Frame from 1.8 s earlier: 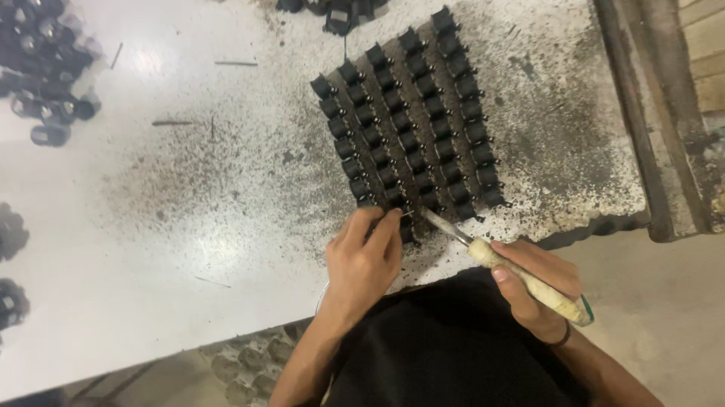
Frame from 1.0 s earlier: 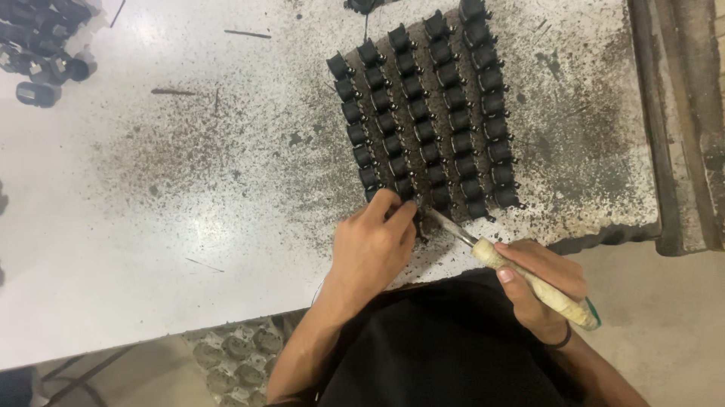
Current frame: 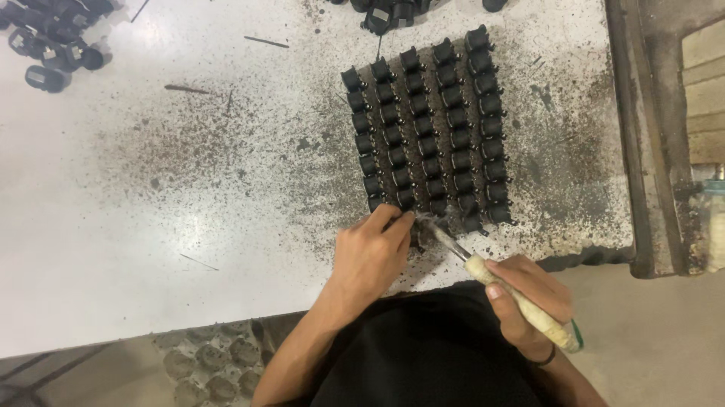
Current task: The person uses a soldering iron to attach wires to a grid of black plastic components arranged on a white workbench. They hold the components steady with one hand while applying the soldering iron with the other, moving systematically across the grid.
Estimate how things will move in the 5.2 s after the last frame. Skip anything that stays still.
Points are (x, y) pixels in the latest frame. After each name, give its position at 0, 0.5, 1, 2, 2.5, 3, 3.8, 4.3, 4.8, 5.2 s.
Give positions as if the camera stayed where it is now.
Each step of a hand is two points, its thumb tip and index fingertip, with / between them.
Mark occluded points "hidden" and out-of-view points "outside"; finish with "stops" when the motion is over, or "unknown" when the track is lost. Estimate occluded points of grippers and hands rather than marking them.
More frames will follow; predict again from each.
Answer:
cream-handled soldering iron: (498, 284) (502, 278) (507, 250) (503, 302) (518, 297) (520, 295) (591, 280) (529, 296) (538, 291) (538, 293)
thin solder wire: (416, 217) (417, 215) (406, 199) (418, 239) (424, 236) (421, 236) (436, 232) (446, 231) stops
left hand: (407, 228)/(410, 216) (405, 234)/(413, 216) (395, 211)/(397, 198) (402, 253)/(412, 236) (415, 257)/(418, 237) (415, 263)/(418, 234) (383, 262)/(391, 244) (431, 251)/(440, 230) (437, 246)/(444, 226) (436, 246)/(443, 227)
right hand: (498, 282)/(497, 260) (498, 283)/(497, 260) (511, 254)/(509, 232) (508, 306)/(505, 282) (527, 301)/(518, 278) (527, 304)/(523, 280) (601, 288)/(588, 270) (533, 300)/(530, 276) (546, 298)/(538, 273) (543, 303)/(540, 277)

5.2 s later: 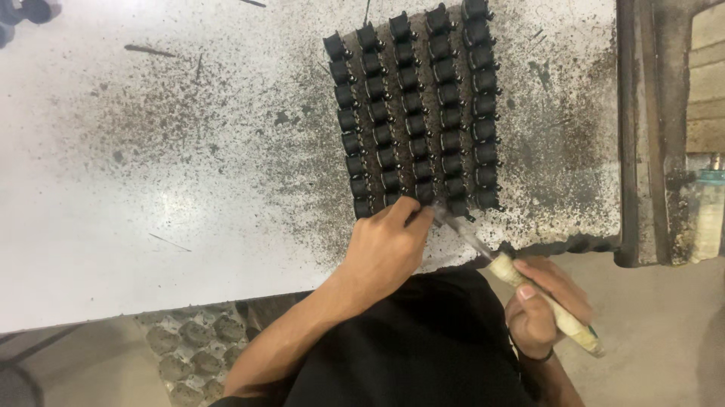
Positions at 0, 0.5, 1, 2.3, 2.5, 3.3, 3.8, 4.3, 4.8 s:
cream-handled soldering iron: (519, 280) (507, 285) (509, 275) (513, 253) (506, 256) (512, 229) (514, 218) (512, 224) (510, 225)
thin solder wire: (434, 210) (435, 206) (437, 193) (428, 188) (430, 185) (435, 158) stops
left hand: (419, 230)/(427, 211) (419, 224)/(426, 208) (409, 214)/(426, 192) (416, 198)/(423, 189) (415, 198)/(422, 187) (404, 179)/(428, 151) (411, 177)/(421, 166) (415, 181)/(423, 166) (415, 174)/(420, 164)
right hand: (524, 290)/(522, 264) (515, 290)/(513, 262) (514, 280)/(512, 253) (512, 257)/(509, 232) (510, 257)/(507, 232) (515, 233)/(513, 208) (517, 219)/(513, 201) (517, 225)/(514, 203) (514, 229)/(510, 205)

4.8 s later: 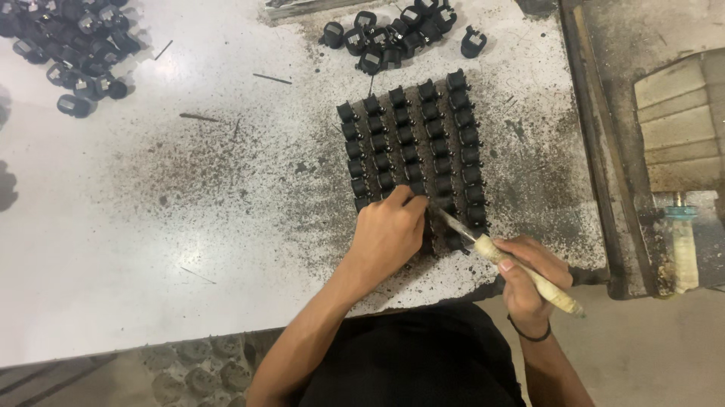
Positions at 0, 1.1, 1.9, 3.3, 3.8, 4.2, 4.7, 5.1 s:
cream-handled soldering iron: (504, 260) (505, 235) (504, 236) (505, 213) (504, 213) (532, 200) (500, 195) (500, 190)
thin solder wire: (428, 201) (426, 186) (426, 186) (424, 170) (341, 302) (338, 303) (328, 302) (330, 306)
left hand: (416, 215)/(420, 207) (410, 196)/(414, 194) (412, 197)/(418, 188) (410, 183)/(414, 179) (409, 181)/(417, 172) (413, 174)/(415, 167) (399, 165)/(412, 147) (405, 160)/(411, 156)
right hand: (508, 263)/(502, 242) (512, 238)/(504, 217) (511, 239)/(505, 217) (510, 214)/(503, 198) (512, 215)/(508, 199) (537, 203)/(530, 188) (507, 195)/(500, 180) (505, 190)/(500, 177)

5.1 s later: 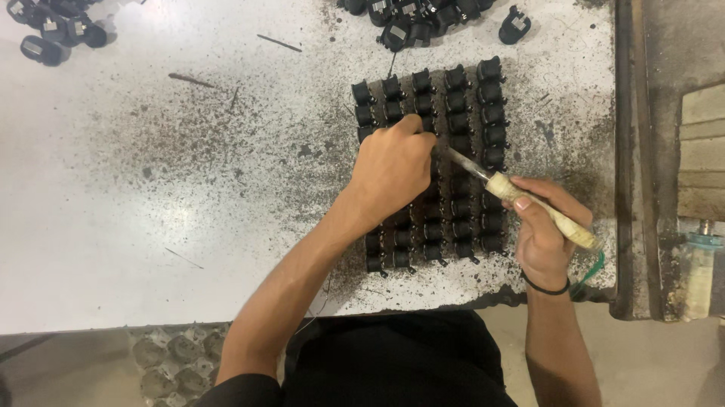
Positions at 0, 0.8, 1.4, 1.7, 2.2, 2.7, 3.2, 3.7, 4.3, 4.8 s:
cream-handled soldering iron: (518, 198) (516, 198) (517, 180) (513, 178) (514, 174) (511, 176) (508, 175) outside (719, 234) (719, 234)
blue-handled soldering iron: hidden hidden hidden hidden hidden hidden hidden outside outside (706, 217)
thin solder wire: (324, 303) (329, 296) (321, 292) (323, 280) (326, 279) (328, 279) (327, 280) hidden hidden hidden
left hand: (420, 153)/(426, 149) (419, 153)/(426, 146) (420, 56)/(449, 30) (410, 140)/(423, 124) (416, 133)/(426, 127) (416, 132)/(423, 125) (420, 125)/(422, 117) (440, 291)/(459, 285) (462, 317)/(472, 314) (511, 275)/(529, 259)
right hand: (524, 199)/(520, 183) (524, 200)/(519, 185) (525, 177)/(519, 163) (518, 175)/(514, 160) (521, 171)/(513, 156) (521, 173)/(515, 157) (515, 173)/(510, 157) outside outside unknown

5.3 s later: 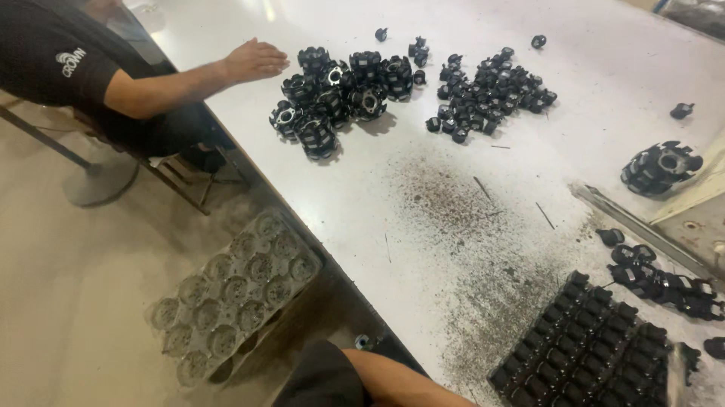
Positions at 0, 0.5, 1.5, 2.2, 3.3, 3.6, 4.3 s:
left hand: outside outside (631, 312)/(632, 314) (628, 316)/(624, 316) (630, 312)/(630, 312) (623, 325)/(628, 326) (613, 329)/(613, 330)

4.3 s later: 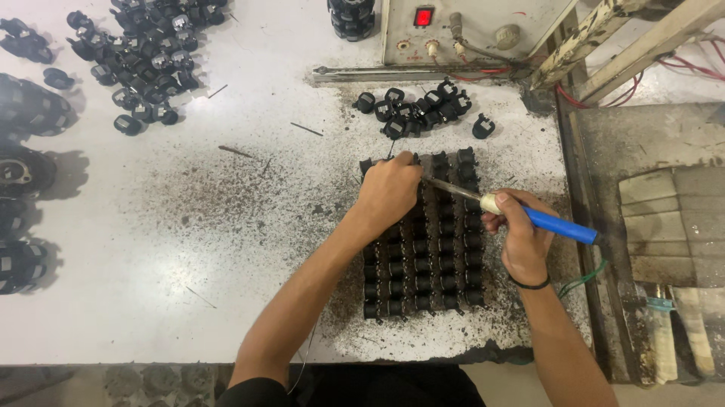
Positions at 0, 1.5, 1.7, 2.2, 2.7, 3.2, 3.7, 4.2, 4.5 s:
blue-handled soldering iron: (511, 210) (529, 197) (527, 197) (533, 194) (537, 197) (536, 195) (540, 223) (537, 213) (537, 214)
thin solder wire: (313, 332) (345, 282) (342, 286) (352, 264) (351, 277) (350, 278) (346, 295) stops
left hand: (413, 180)/(414, 179) (432, 160)/(438, 156) (433, 161)/(438, 157) (437, 159)/(435, 160) (439, 159)/(441, 160) (441, 157)/(440, 157) (436, 172)/(437, 168) (440, 175)/(441, 176) (439, 176)/(436, 178)
right hand: (504, 193)/(495, 190) (518, 181)/(511, 173) (516, 181)/(509, 173) (524, 170)/(509, 168) (526, 174)/(515, 169) (524, 174)/(513, 167) (532, 202)/(522, 193) (528, 194)/(516, 187) (529, 195)/(517, 190)

